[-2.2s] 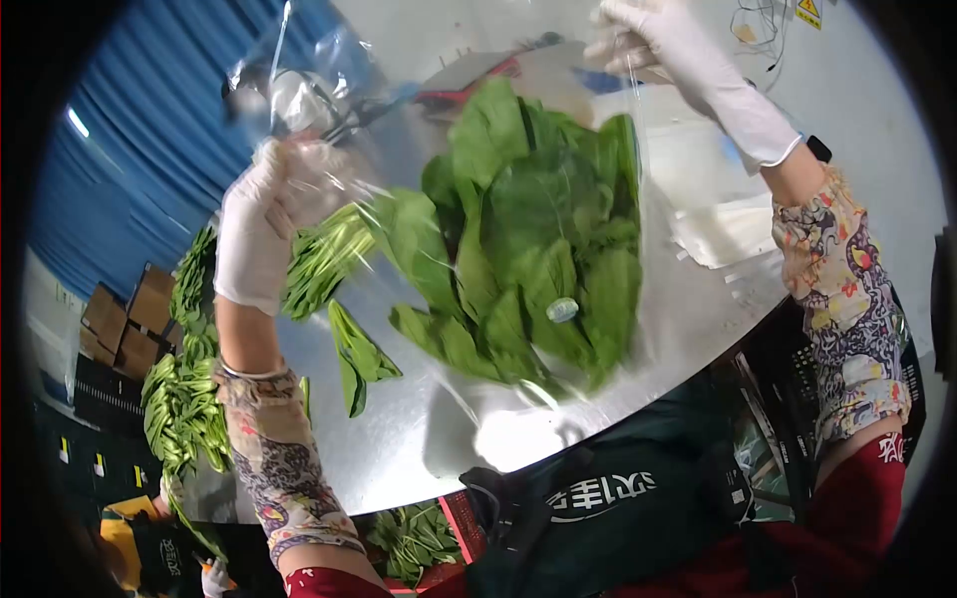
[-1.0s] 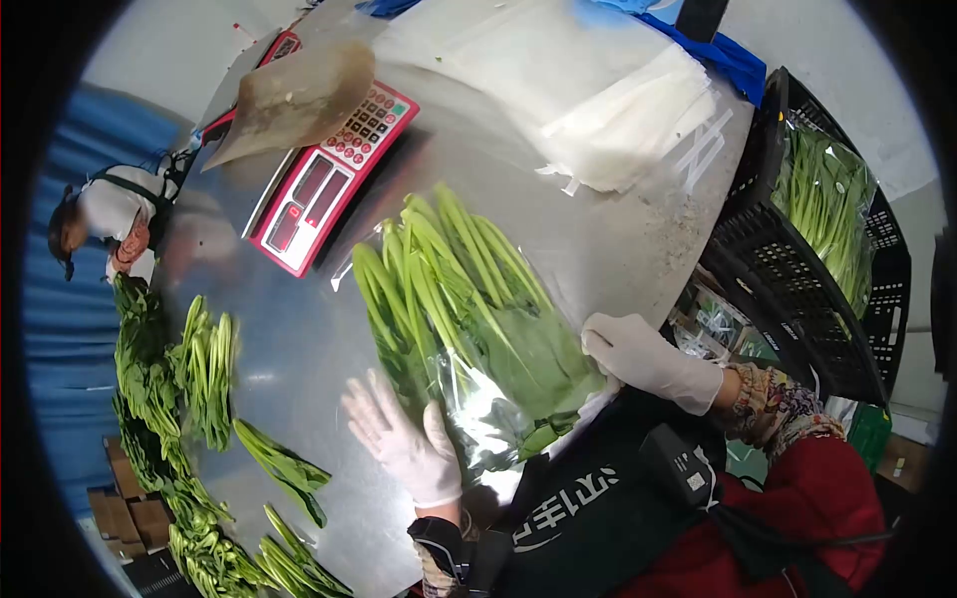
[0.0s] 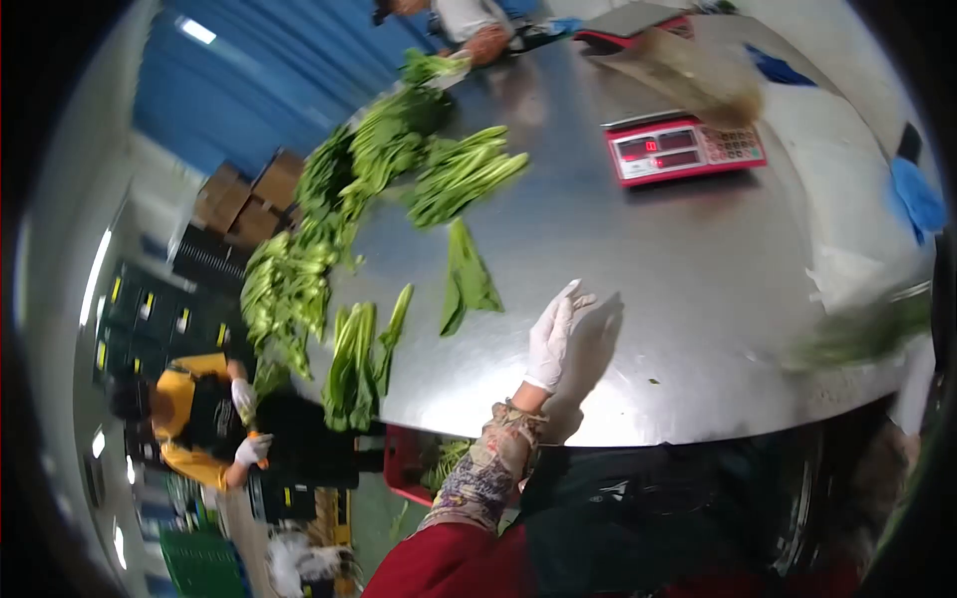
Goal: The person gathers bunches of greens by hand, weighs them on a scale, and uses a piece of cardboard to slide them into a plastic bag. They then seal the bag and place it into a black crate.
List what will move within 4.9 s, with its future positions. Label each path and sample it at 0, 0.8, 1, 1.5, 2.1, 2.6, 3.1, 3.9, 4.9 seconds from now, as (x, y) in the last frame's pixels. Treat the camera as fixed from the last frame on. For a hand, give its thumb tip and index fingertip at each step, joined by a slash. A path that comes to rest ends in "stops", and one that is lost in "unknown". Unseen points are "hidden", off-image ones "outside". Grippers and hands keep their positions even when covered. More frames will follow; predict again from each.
brown cardboard sheet: (691, 75) (691, 75) (691, 75) (691, 75) (691, 75) (691, 75) (691, 75) (691, 75) (596, 300)
bunch of leafy greens: (359, 359) (355, 361) (363, 357) (409, 349) (540, 36) (642, 68) (621, 55) (621, 55) (587, 268)
single leafy stalk: hidden hidden hidden hidden hidden hidden (500, 188) (656, 62) hidden
left hand: (567, 304)/(574, 284) (356, 335)/(339, 330) (343, 331)/(320, 333) (380, 312)/(407, 321) (557, 33)/(589, 30) (622, 48)/(642, 66) (507, 192)/(509, 174) (585, 61)/(601, 74) (588, 292)/(616, 339)
right hand: (832, 316)/(819, 308) (627, 247)/(624, 236) (452, 272)/(472, 247) (403, 323)/(406, 319) (596, 56)/(591, 32) (660, 83)/(654, 70) (739, 65)/(743, 70) (633, 44)/(627, 20) (599, 345)/(613, 272)

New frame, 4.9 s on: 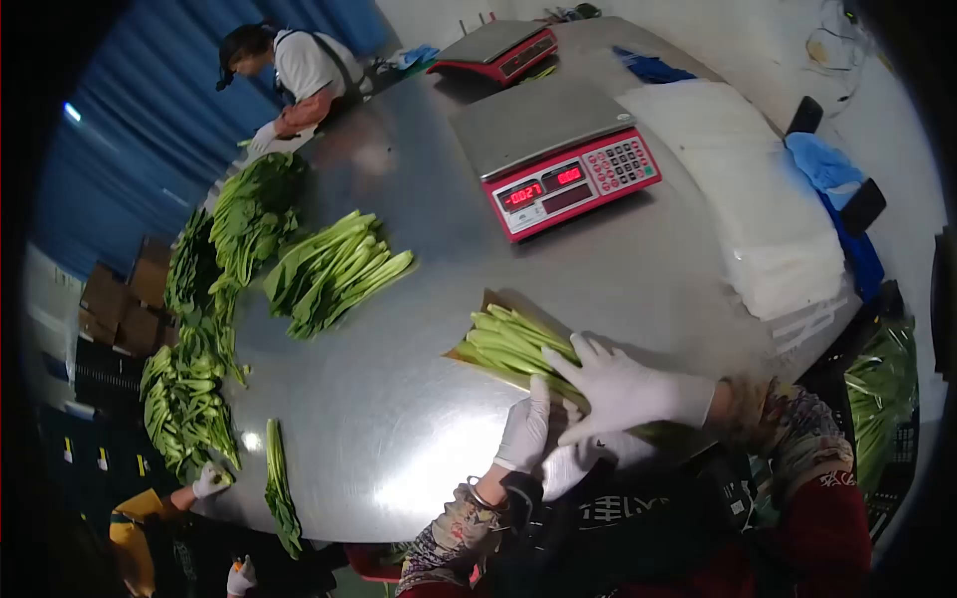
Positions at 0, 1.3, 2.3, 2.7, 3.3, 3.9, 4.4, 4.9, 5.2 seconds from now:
brown cardboard sheet: (538, 374) (813, 331) (632, 366) (584, 368) (579, 195) outside (576, 117) stops
bunch of leafy greens: (531, 351) (825, 292) (645, 363) (557, 427) (496, 344) (437, 260) (499, 347) (528, 383) (506, 377)
clear plastic bag: hidden (864, 199) (675, 396) (536, 554) (607, 291) (392, 331) (549, 386) (586, 436) (551, 424)
white adhesive backing strip: hidden hidden hidden hidden hidden hidden hidden (675, 397) (707, 444)
left hand: (537, 376)/(576, 409) (771, 208)/(767, 204) (638, 397)/(663, 394) (595, 396)/(664, 383) (506, 348)/(409, 286) (437, 290)/(454, 266) (554, 458)/(570, 471) (578, 471)/(596, 486) (530, 509)/(541, 523)
right hand: (566, 427)/(554, 342) (817, 372)/(828, 328) (671, 410)/(659, 373) (634, 404)/(630, 316) (776, 148)/(741, 107) (700, 83)/(689, 60) (634, 285)/(621, 271) (623, 493)/(618, 490) (754, 464)/(756, 453)

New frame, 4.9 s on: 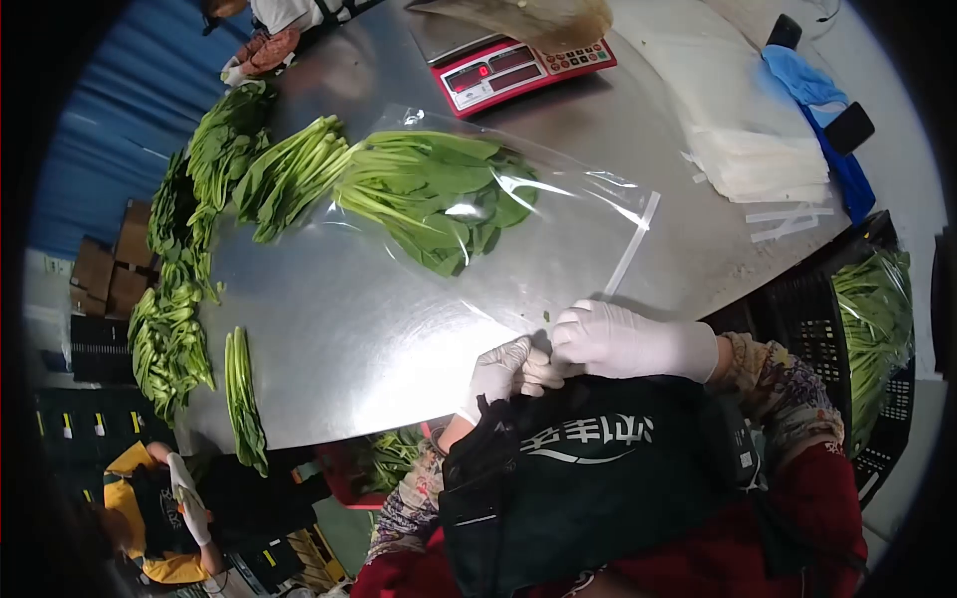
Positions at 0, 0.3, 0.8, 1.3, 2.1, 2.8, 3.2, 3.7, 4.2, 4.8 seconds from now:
bunch of leafy greens: (434, 194) (427, 206) (417, 221) (444, 248) (446, 241) (677, 103) (877, 335) (876, 310) stops
clear plastic bag: (486, 232) (470, 246) (444, 249) (446, 248) (450, 238) (682, 112) (877, 335) (876, 310) stops
pile of leafy greens: (290, 179) (290, 179) (290, 179) (290, 179) (290, 179) (290, 179) (290, 179) (295, 166) (316, 174) (336, 250)
white adhesive backing strip: (628, 254) (677, 328) hidden hidden hidden hidden hidden hidden hidden hidden
left hand: (521, 339)/(543, 359) (470, 384)/(484, 404) (423, 358)/(423, 330) (377, 344)/(389, 350) (446, 288)/(408, 255) (399, 234)/(427, 225) (461, 216)/(480, 216) (286, 142)/(273, 132) (297, 110)/(291, 105) (302, 174)/(329, 197)
right hand: (574, 368)/(568, 363) (733, 357)/(735, 345) (574, 242)/(542, 233) (547, 247)/(553, 272) (472, 216)/(459, 172) (747, 106)/(735, 78) (912, 338)/(910, 336) (578, 188)/(563, 192) (336, 201)/(342, 208) (311, 197)/(326, 194)

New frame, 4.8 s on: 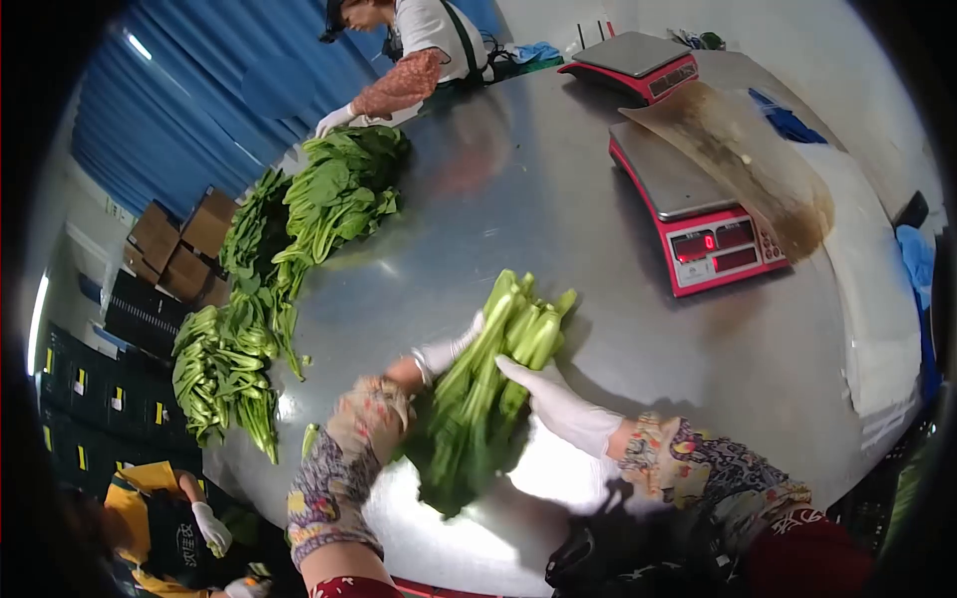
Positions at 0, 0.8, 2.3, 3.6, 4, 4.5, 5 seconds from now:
pile of leafy greens: (481, 389) (560, 430) (482, 408) (497, 448) (497, 448) (506, 437) (504, 430)
bunch of leafy greens: hidden (729, 451) (709, 159) (750, 159) stops
small bunch of greens: hidden hidden (656, 433) (648, 448) (659, 434) (609, 480) (646, 448)
single leafy stalk: hidden hidden hidden (836, 368) (824, 366) (734, 121) hidden
left hand: (480, 311)/(493, 334) (590, 408)/(582, 391) (550, 403)/(552, 384) (704, 499)/(696, 442) (698, 427)/(669, 378) (588, 379)/(533, 340) (681, 146)/(681, 176)
right hand: (501, 359)/(504, 342) (773, 422)/(743, 409) (680, 121)/(687, 106) (840, 338)/(824, 324) (827, 339)/(814, 332) (720, 109)/(727, 103) (738, 89)/(751, 101)

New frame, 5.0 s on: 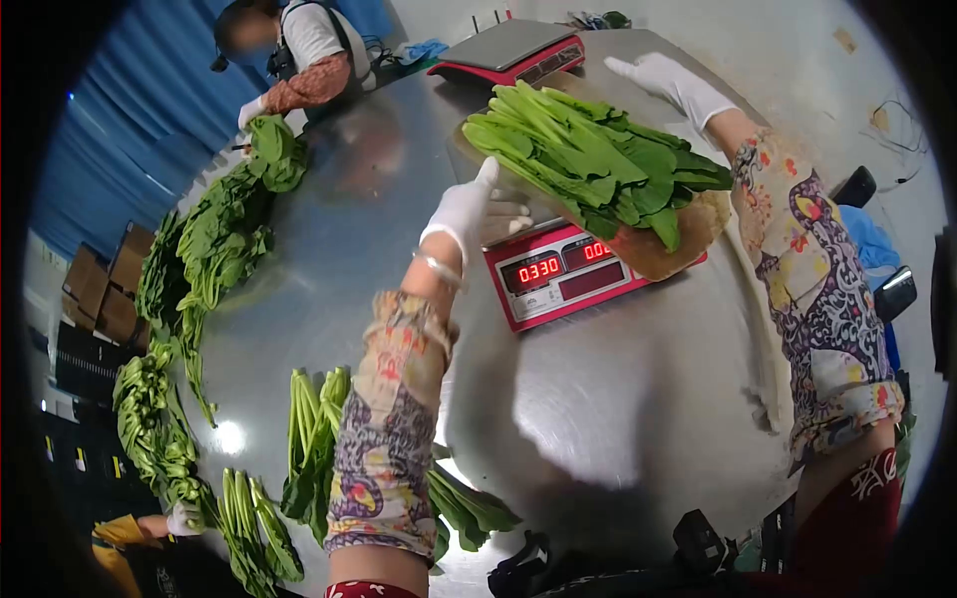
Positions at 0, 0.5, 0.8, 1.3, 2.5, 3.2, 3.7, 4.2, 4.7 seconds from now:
brown cardboard sheet: (613, 202) (617, 406) (603, 490) (781, 479) (838, 469) (827, 473) (796, 519) (742, 521) (748, 514)
bunch of leafy greens: (595, 157) (624, 405) (615, 507) (801, 480) (855, 439) (836, 469) (802, 517) (749, 517) (752, 508)
clear plastic bag: hidden hidden hidden hidden (810, 277) (818, 434) (770, 482) (741, 472) (730, 487)
left hand: (497, 162)/(511, 194) (571, 452)/(561, 472) (621, 525)/(614, 538) (739, 397)/(736, 391) (808, 315)/(802, 308) (783, 485)/(775, 486) (756, 555)/(760, 523) (694, 554)/(700, 554) (704, 549)/(707, 551)
right hand: (600, 70)/(625, 82) (697, 349)/(685, 334) (638, 578)/(650, 513) (772, 564)/(789, 537) (823, 534)/(840, 507) (792, 557)/(812, 537) (771, 583)/(783, 566) (725, 588)/(745, 558) (742, 570)/(746, 553)

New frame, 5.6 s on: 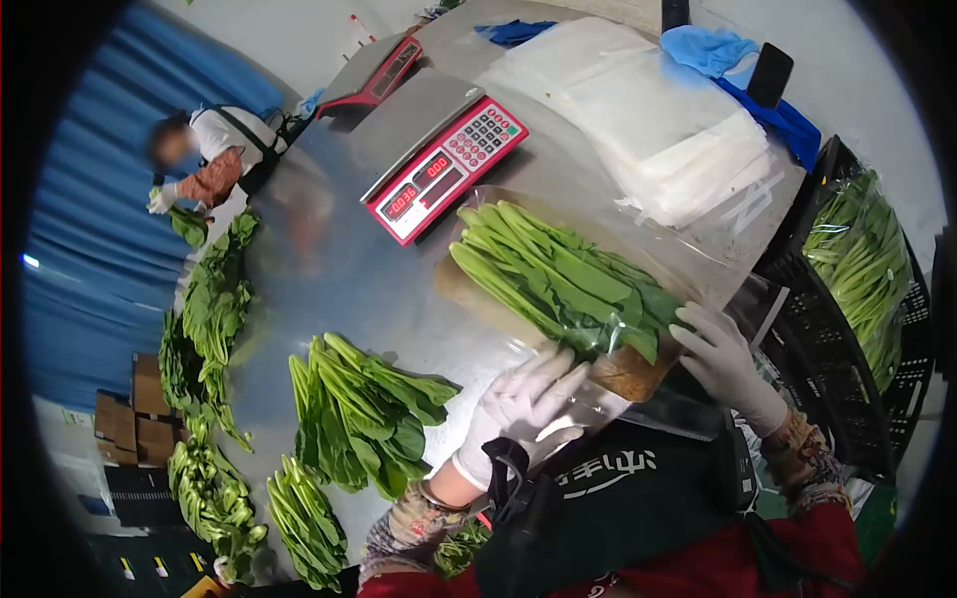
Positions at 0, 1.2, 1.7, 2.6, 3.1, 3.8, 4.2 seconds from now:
brown cardboard sheet: (561, 299) outside (410, 113) (418, 119) stops
bunch of leafy greens: (561, 280) (519, 217) (531, 262) (562, 303) (562, 303) (581, 342) (598, 343)
clear plastic bag: (591, 299) (589, 218) (539, 286) (590, 347) (575, 354) (566, 342) (574, 347)
left hand: (581, 419)/(587, 375) (550, 302)/(584, 269) (565, 252)/(538, 208) (616, 442)/(633, 458) (495, 455)/(506, 456) (494, 428)/(512, 440) (482, 430)/(454, 415)

